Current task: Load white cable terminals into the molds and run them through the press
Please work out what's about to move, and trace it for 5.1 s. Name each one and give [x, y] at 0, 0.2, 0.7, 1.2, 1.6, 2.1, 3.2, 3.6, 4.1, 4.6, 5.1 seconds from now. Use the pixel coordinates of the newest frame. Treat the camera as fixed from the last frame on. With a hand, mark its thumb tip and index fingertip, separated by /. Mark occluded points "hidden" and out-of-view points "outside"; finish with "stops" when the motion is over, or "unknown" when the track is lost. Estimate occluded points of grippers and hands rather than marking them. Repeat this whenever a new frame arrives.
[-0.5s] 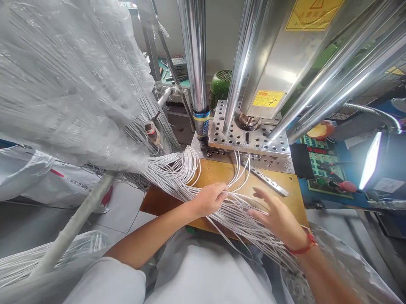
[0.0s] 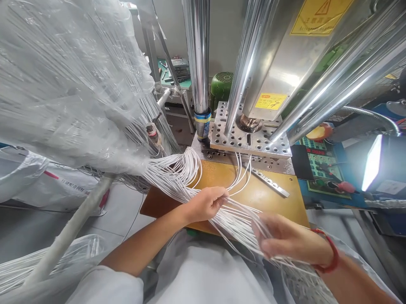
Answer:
small bunch of white cables: [238, 205] [238, 207] [238, 217] [240, 225] [242, 221] [243, 221] [253, 221] [254, 220] [254, 219] [252, 222] [251, 222]
left hand: [225, 199]/[227, 202] [223, 196]/[226, 198] [216, 237]/[221, 230] [260, 209]/[255, 215] [258, 211]/[254, 216] [263, 207]/[258, 212] [272, 205]/[266, 212] [269, 209]/[266, 215] [273, 224]/[266, 223] [270, 217]/[265, 221] [268, 211]/[265, 222]
right hand: [255, 235]/[256, 235] [254, 234]/[250, 232] [274, 208]/[263, 206] [252, 203]/[247, 198] [264, 190]/[258, 188] [267, 192]/[257, 185] [274, 185]/[268, 183] [284, 185]/[275, 180] [281, 188]/[277, 181] [278, 191]/[274, 184] [280, 192]/[276, 186]

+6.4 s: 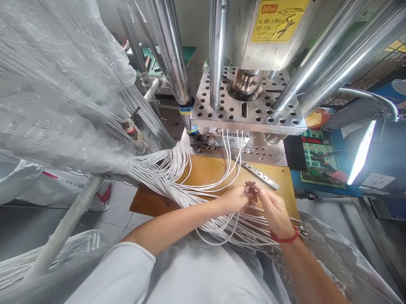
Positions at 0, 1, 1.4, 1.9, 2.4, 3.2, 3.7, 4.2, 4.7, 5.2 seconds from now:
slotted metal mold bar: [261, 176] [252, 184] [249, 182] [251, 180] [250, 179] [253, 180] [254, 180] [255, 182] [257, 185] [262, 187]
small bunch of white cables: [236, 215] [232, 212] [232, 212] [230, 210] [229, 211] [231, 206] [231, 206] [232, 206] [232, 207] hidden
left hand: [254, 194]/[252, 201] [249, 193]/[247, 197] [249, 196]/[248, 202] [247, 191]/[243, 193] [247, 191]/[245, 195] [243, 182]/[243, 177] [245, 183]/[240, 175] [246, 182]/[240, 175] [247, 186]/[245, 179] unknown
right hand: [261, 190]/[254, 179] [256, 195]/[253, 186] [255, 196]/[253, 185] [259, 193]/[256, 185] [257, 195]/[255, 184] [263, 195]/[260, 186] [264, 196]/[260, 186] [263, 197]/[261, 187] [264, 204]/[262, 192] [269, 203]/[267, 192]

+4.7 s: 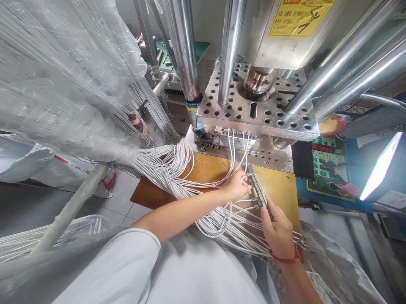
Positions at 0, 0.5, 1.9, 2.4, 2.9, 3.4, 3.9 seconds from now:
slotted metal mold bar: [259, 189] [264, 192] [257, 205] stops
slotted metal mold bar: [239, 141] [239, 141] [239, 141] [252, 148] [264, 154] [276, 149] [269, 175]
small bunch of white cables: [236, 162] [236, 162] [233, 164] [222, 160] [232, 162] [206, 159] [178, 142]
right hand: [265, 209]/[264, 196] [270, 209]/[269, 198] [264, 161]/[270, 154] unknown

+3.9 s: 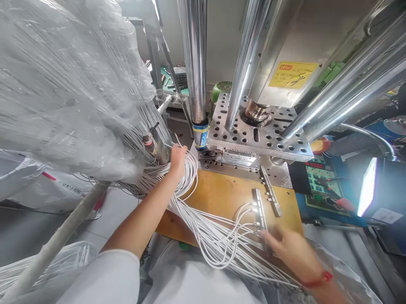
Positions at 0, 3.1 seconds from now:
small bunch of white cables: [236, 226] [234, 180]
left hand: [188, 145]/[192, 146] [238, 155]/[238, 152]
right hand: [266, 228]/[273, 232] [248, 158]/[246, 160]

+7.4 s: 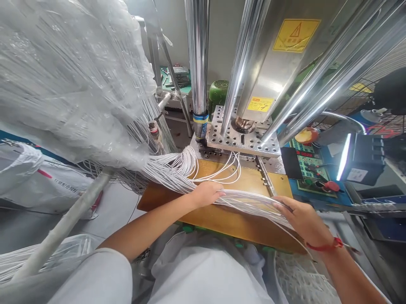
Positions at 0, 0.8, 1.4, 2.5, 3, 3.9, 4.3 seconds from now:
slotted metal mold bar: [266, 177] [266, 177] [266, 177] [266, 177] [265, 179] [257, 180] [256, 180]
large bundle of white cables: [228, 199] [224, 199] [212, 195] stops
small bunch of white cables: hidden [234, 182] [221, 223] [230, 220] [231, 212] stops
left hand: [225, 194]/[221, 196] [226, 182]/[221, 188] [246, 217]/[241, 226] [254, 195]/[249, 201] [250, 191]/[250, 195] [245, 178]/[244, 181] [253, 189]/[249, 192]
right hand: [274, 203]/[271, 202] [240, 198]/[244, 178] [242, 199]/[240, 198] [259, 197]/[256, 200] [270, 194]/[268, 189] [265, 196]/[262, 189] [264, 196]/[262, 189]

